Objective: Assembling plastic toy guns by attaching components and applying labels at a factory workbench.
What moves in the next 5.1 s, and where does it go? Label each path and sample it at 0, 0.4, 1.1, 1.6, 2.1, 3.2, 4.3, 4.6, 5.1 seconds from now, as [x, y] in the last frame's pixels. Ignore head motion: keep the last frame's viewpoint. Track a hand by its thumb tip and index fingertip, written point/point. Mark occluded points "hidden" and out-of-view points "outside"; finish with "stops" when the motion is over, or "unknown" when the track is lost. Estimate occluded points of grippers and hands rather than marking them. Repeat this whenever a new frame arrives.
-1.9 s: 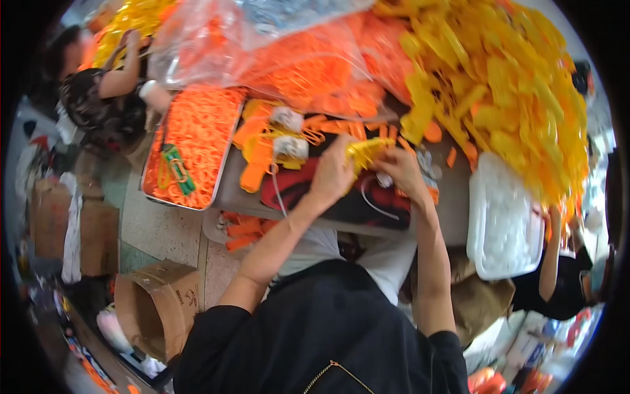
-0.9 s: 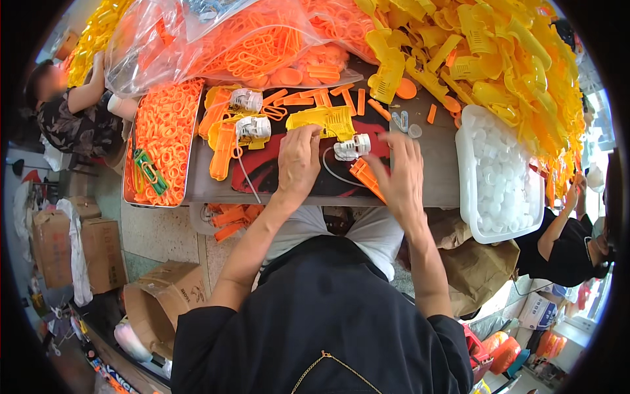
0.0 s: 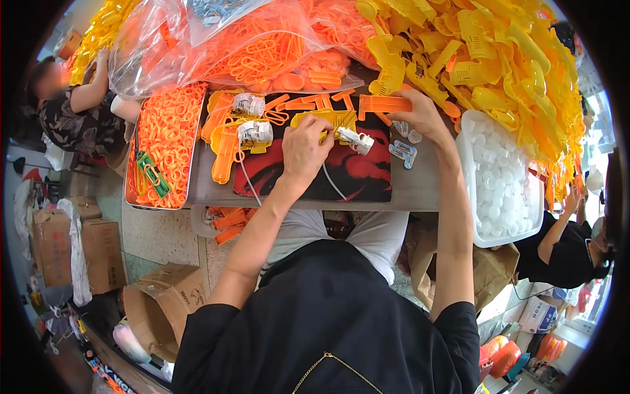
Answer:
yellow toy gun shell half: [330, 119] [324, 121] [324, 121] [316, 115] [313, 116] [329, 130] [331, 137] [339, 138] [341, 135]
white motor mechanism with tube: [355, 141] [347, 132] [348, 131] hidden hidden [356, 133] [327, 119] [339, 121] [333, 121]
orange battery holder: [384, 104] [336, 98] [308, 142] [315, 133] [312, 131] [312, 135] hidden hidden hidden
left hand: [329, 136]/[326, 130] [314, 120]/[314, 115] [314, 153]/[303, 129] [318, 146]/[310, 125] [317, 146]/[310, 126] [312, 149]/[309, 141] [327, 131]/[325, 106] [327, 133]/[333, 109] [324, 131]/[330, 109]
right hand: [386, 115]/[389, 96] [347, 114]/[332, 102] [361, 120]/[365, 115] [342, 125]/[335, 117] [339, 125]/[330, 117] [359, 151]/[364, 129] [331, 135]/[334, 127] [330, 142]/[329, 131] [327, 143]/[344, 113]

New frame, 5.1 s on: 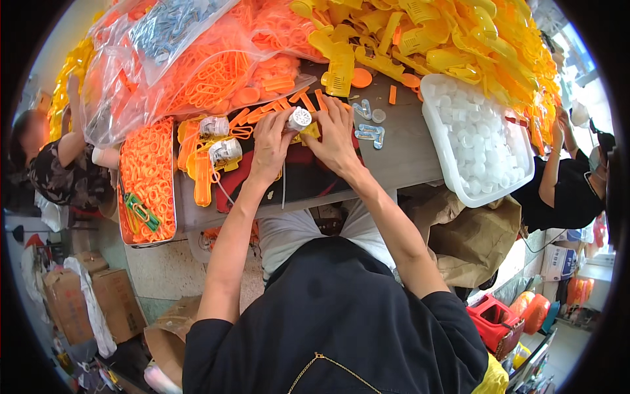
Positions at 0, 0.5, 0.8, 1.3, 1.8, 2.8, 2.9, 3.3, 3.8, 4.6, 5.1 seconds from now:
yellow toy gun shell half: [310, 131] [303, 131] [306, 125] [304, 132] [303, 131] [291, 125] [288, 126] [300, 131] [296, 128] [309, 127] [308, 128]
white motor mechanism with tube: [299, 120] [286, 120] [284, 108] [304, 116] [308, 115] [312, 128] [315, 129] [314, 129] [319, 127] [315, 107] [306, 111]
left hand: [293, 132]/[293, 109] [288, 134]/[284, 112] [289, 127]/[288, 104] [293, 131]/[303, 106] [296, 129]/[307, 104] [308, 149]/[306, 139] [309, 157]/[310, 141] [299, 142]/[300, 127] [300, 144]/[296, 126] [303, 135]/[301, 119] [302, 135]/[298, 125]
right hand: [299, 142]/[309, 110] [306, 152]/[310, 108] [307, 147]/[313, 105] [308, 146]/[313, 103] [302, 144]/[310, 104] [325, 152]/[320, 128] [322, 146]/[321, 125] [319, 139]/[320, 122] [322, 134]/[320, 117] [315, 118]/[321, 110] [310, 118]/[316, 109]

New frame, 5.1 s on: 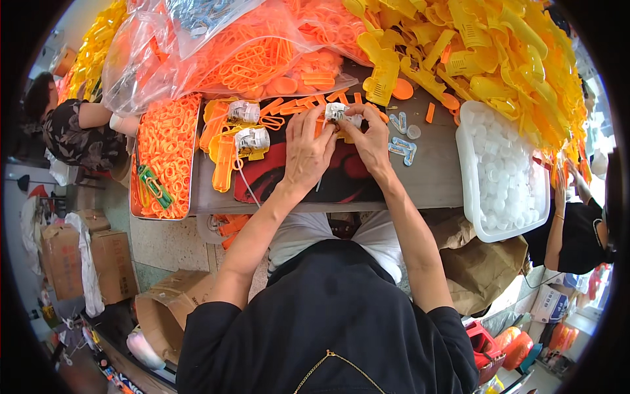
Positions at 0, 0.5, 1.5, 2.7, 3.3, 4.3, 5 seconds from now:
yellow toy gun shell half: [340, 131] [340, 136] [339, 133] [336, 143] [338, 135] [319, 130] [319, 130]
white motor mechanism with tube: [341, 113] [354, 119] [343, 117] [352, 137] [348, 127] stops
orange battery holder: hidden [313, 163] [303, 155] hidden hidden [316, 143] [316, 143]
left hand: [333, 137]/[330, 126] [333, 125]/[351, 99] [326, 128]/[342, 102] [342, 147]/[348, 124] [334, 153]/[329, 124] [185, 122]/[183, 111] [176, 118]/[174, 108]
right hand: [343, 121]/[350, 113] [343, 125]/[354, 105] [338, 145]/[351, 103] [352, 157]/[356, 124] [394, 112]/[393, 107] [411, 144]/[407, 140] [400, 164]/[404, 144]

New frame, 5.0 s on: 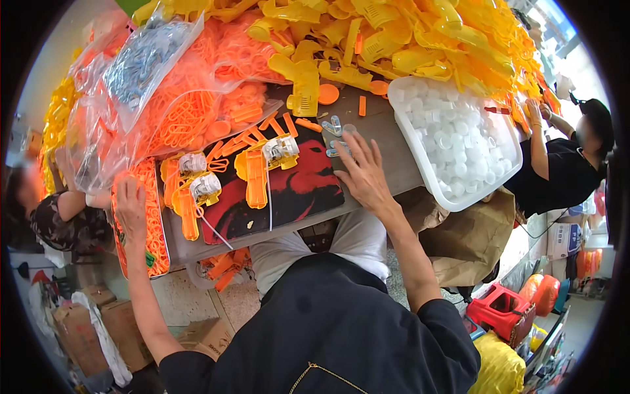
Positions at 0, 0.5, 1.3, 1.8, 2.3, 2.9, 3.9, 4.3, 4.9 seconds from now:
yellow toy gun shell half: [258, 158] [258, 158] [258, 158] [258, 158] [261, 155] [265, 158] [273, 162] [251, 162] [257, 165]
orange battery holder: [256, 178] [256, 178] [256, 178] [256, 178] [256, 160] [264, 193] [265, 169] [261, 175] [256, 185]
handful of orange ring triggers: [128, 183] [340, 143] [363, 128] stops
orange ring trigger: hidden hidden [274, 268] [278, 278] [315, 185] [282, 179] hidden hidden [274, 180]
left hand: [138, 185]/[133, 178] [342, 140]/[344, 130] [326, 115]/[304, 122] [265, 173]/[253, 169] [267, 173]/[259, 171] [267, 167]/[258, 164] [273, 165]/[264, 158] [280, 179]/[279, 172] [243, 179]/[239, 166]
right hand: [346, 166]/[343, 146] [372, 128]/[368, 117] [286, 266]/[279, 264] [285, 277]/[279, 273] [323, 193]/[315, 184] [290, 189]/[285, 176] [290, 155]/[283, 140] [283, 160]/[281, 143] [288, 180]/[275, 144]

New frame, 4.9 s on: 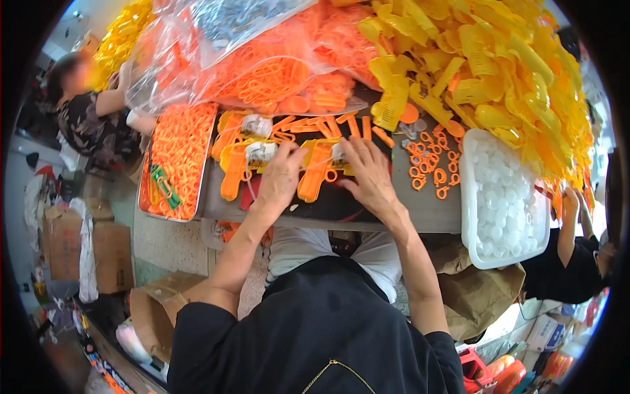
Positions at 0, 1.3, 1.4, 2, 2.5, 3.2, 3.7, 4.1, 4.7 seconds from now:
yellow toy gun shell half: [323, 154] [366, 107] [369, 102] [382, 107] stops
white motor mechanism with tube: [340, 153] [391, 115] [394, 111] [405, 117] stops
orange battery holder: [314, 172] [365, 113] [370, 109] [370, 116] stops
yellow toy gun shell half: hidden [449, 82] [449, 82] [306, 148] [306, 149] [306, 149] [306, 149] [306, 149] [324, 153]
white motor mechanism with tube: hidden hidden hidden hidden hidden [243, 243] [244, 247] [309, 259] [367, 244]
left hand: [302, 162]/[303, 147] [361, 135]/[377, 109] [365, 132]/[378, 105] [203, 221]/[202, 212] [247, 256]/[248, 246] [249, 246]/[247, 234] [252, 251]/[241, 234] [294, 272]/[291, 230] [326, 164]/[330, 147]
right hand: [343, 179]/[346, 142] [436, 109]/[449, 93] [437, 115]/[450, 97] [340, 178]/[324, 158] [353, 170]/[345, 159] [348, 180]/[335, 172] [271, 233]/[260, 216] [304, 225]/[301, 241] [379, 209]/[374, 213]

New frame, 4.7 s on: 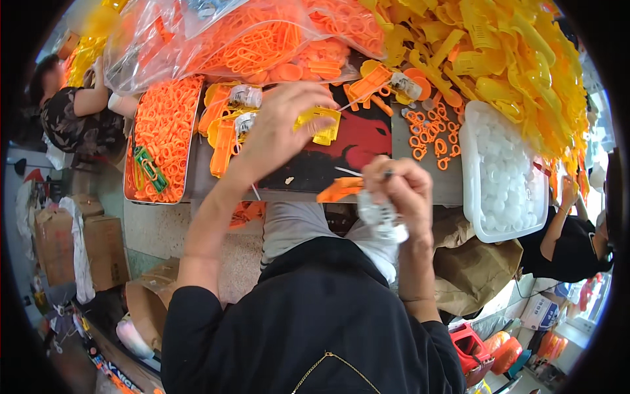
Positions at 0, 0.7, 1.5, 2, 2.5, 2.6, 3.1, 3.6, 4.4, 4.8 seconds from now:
yellow toy gun shell half: [319, 122] [317, 124] [310, 133] [323, 123] [321, 123] [320, 121] [320, 121] [318, 122] [301, 120] [315, 124]
white motor mechanism with tube: [380, 217] [344, 168] [335, 171] [332, 160] [332, 160] [332, 160] [322, 159] [342, 139] [339, 146] [339, 145]
orange battery holder: [341, 190] [407, 148] [407, 148] [396, 152] [392, 134] [361, 134] [304, 133] [300, 132] [307, 133] [301, 134]
left hand: [324, 132]/[328, 113] [313, 129]/[307, 111] [310, 140]/[310, 124] [322, 136]/[316, 135] [322, 134]/[317, 126] [324, 134]/[327, 131] [299, 144]/[298, 117] [305, 145]/[298, 119] [307, 148]/[307, 132] [305, 148]/[304, 131]
right hand: [387, 179]/[382, 183] [337, 139]/[339, 136] [329, 147]/[336, 145] [406, 162]/[413, 135] [399, 149]/[402, 133] [371, 165]/[362, 147] [329, 169]/[348, 157] [349, 121]/[356, 111] [324, 121]/[318, 113] [346, 138]/[342, 125]

